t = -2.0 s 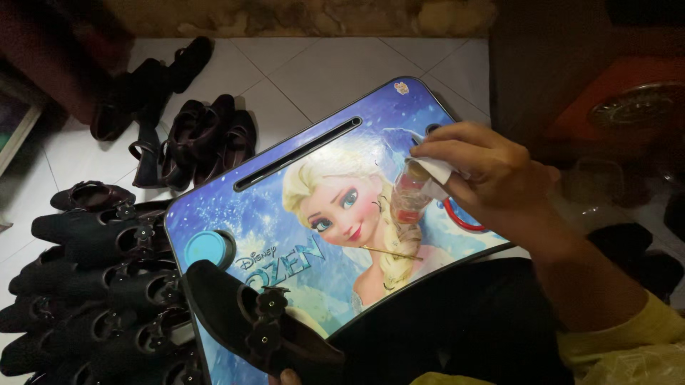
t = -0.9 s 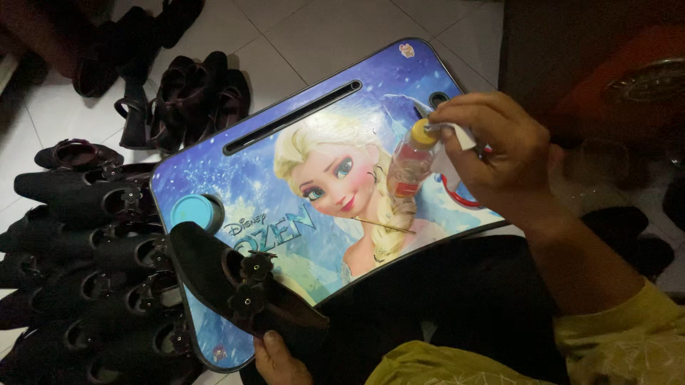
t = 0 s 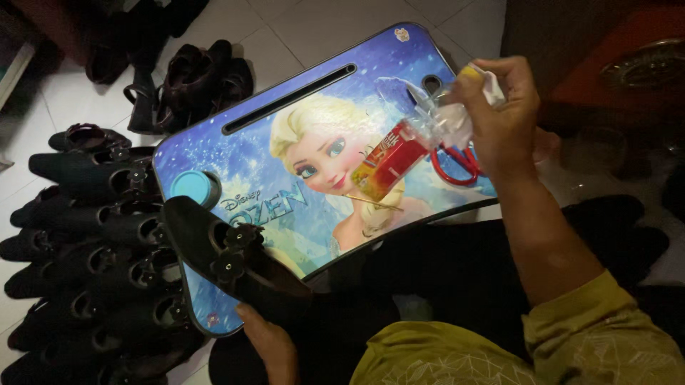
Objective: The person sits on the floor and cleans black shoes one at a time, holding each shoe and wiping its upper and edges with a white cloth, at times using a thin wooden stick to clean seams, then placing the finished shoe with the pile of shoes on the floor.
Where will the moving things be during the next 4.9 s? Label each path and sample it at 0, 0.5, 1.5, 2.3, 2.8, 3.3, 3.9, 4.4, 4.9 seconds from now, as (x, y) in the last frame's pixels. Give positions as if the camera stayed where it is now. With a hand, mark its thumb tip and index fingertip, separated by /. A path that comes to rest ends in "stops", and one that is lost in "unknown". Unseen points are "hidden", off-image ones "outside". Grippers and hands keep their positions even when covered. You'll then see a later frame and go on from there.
black shoe with flower strap: (236, 260) (220, 265) (276, 255) (282, 243) (270, 241) (289, 244) (283, 242) (282, 241) (302, 239)
white cloth: (490, 88) (479, 186) hidden (351, 312) (353, 297) (354, 287) (347, 294) (364, 319) (366, 267)
plastic bottle with red label and yellow cap: (412, 141) (436, 182) (382, 138) stops
left hand: (247, 306)/(250, 293) (231, 308)/(244, 279) (278, 287)/(260, 264) (303, 280)/(271, 258) (297, 281)/(260, 262) (301, 280)/(273, 256) (291, 287)/(270, 256) (298, 289)/(274, 254) (294, 287)/(282, 246)
right hand: (457, 88)/(467, 76) (492, 137)/(472, 138) (397, 200)/(396, 184) (337, 307)/(325, 300) (338, 307)/(327, 302) (335, 263)/(327, 256) (341, 295)/(326, 279) (341, 308)/(329, 297) (347, 257)/(338, 246)

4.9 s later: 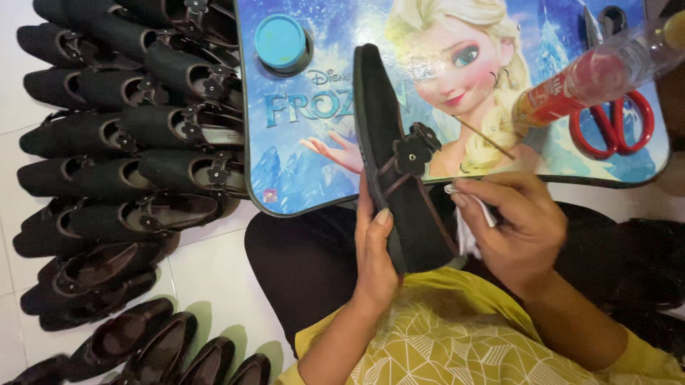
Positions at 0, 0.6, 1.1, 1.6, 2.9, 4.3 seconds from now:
black shoe with flower strap: (405, 166) (384, 168) (330, 179) stops
white cloth: (469, 222) (468, 226) (492, 170) (436, 170) stops
thin wooden stick: (485, 137) (485, 137) (485, 137) (469, 124) (410, 223) (407, 219)
left hand: (384, 215)/(371, 164) (365, 207)/(371, 167) (332, 216)/(347, 184) (328, 220)/(340, 188) (336, 220)/(327, 179) (341, 219)/(329, 180)
right hand: (453, 205)/(457, 190) (452, 239)/(449, 227) (475, 166)/(477, 155) (480, 136)/(484, 127) (434, 233)/(431, 221) (427, 238)/(426, 223)

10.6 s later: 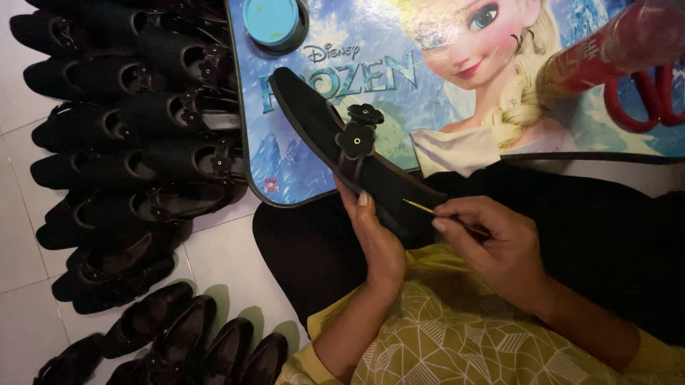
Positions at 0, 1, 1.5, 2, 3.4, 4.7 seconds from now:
black shoe with flower strap: (356, 156) (354, 156) (353, 156) (354, 157) (345, 165) (349, 162)
thin wooden stick: (425, 209) (423, 212) (424, 210) (423, 211) (423, 221) (440, 198)
left hand: (364, 195)/(340, 160) (361, 195)/(339, 160) (361, 196)/(340, 161) (361, 196)/(341, 160) (357, 201)/(356, 186) (362, 196)/(360, 169)
right hand: (445, 224)/(444, 210) (439, 223)/(444, 211) (439, 222)/(444, 211) (445, 223)/(442, 219) (437, 238)/(444, 226) (462, 210)/(455, 205)

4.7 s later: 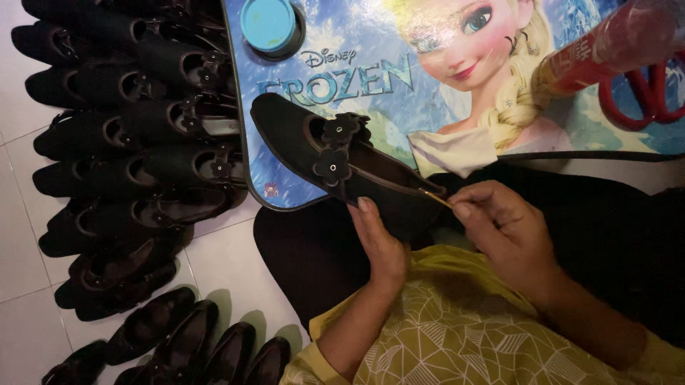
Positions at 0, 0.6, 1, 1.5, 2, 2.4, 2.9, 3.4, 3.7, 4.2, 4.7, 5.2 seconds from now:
black shoe with flower strap: (348, 166) (347, 167) (348, 167) (348, 167) (351, 162) (351, 160) (351, 158) (351, 158) (349, 160) (330, 175) (328, 175) (390, 204)
thin wooden stick: (440, 200) (433, 213) (433, 210) (434, 213) (431, 213) (429, 214) (426, 219) (441, 208) (422, 232) (483, 126) (459, 113) (485, 131)
left hand: (362, 200)/(360, 172) (359, 201)/(360, 175) (360, 200)/(360, 174) (360, 199)/(360, 174) (366, 196)/(356, 175) (367, 194)/(355, 174) (369, 195)/(355, 173) (368, 192)/(356, 170) (365, 193)/(356, 170) (310, 210)/(356, 166) (331, 210)/(375, 168) (360, 239)/(406, 221)
right hand: (462, 212)/(454, 207) (453, 234)/(455, 223) (453, 228)/(456, 219) (451, 229)/(453, 223) (451, 224)/(452, 214) (453, 220)/(447, 218) (449, 225)/(449, 218) (452, 221)/(461, 212) (441, 239)/(441, 229) (493, 139)/(498, 134) (474, 129)/(480, 119) (465, 276)/(478, 287)

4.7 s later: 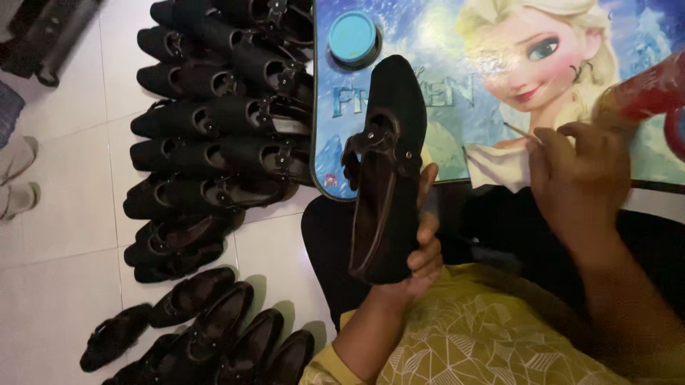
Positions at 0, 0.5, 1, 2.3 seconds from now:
black shoe with flower strap: (387, 171) (438, 212) outside outside
thin wooden stick: (520, 132) (545, 143) stops
left hand: (384, 205)/(431, 172) (403, 244)/(451, 234) (575, 287)/(564, 249) (399, 205)/(395, 219)
right hand: (535, 150)/(542, 140) (510, 293)/(524, 305) (563, 372)/(571, 358) outside

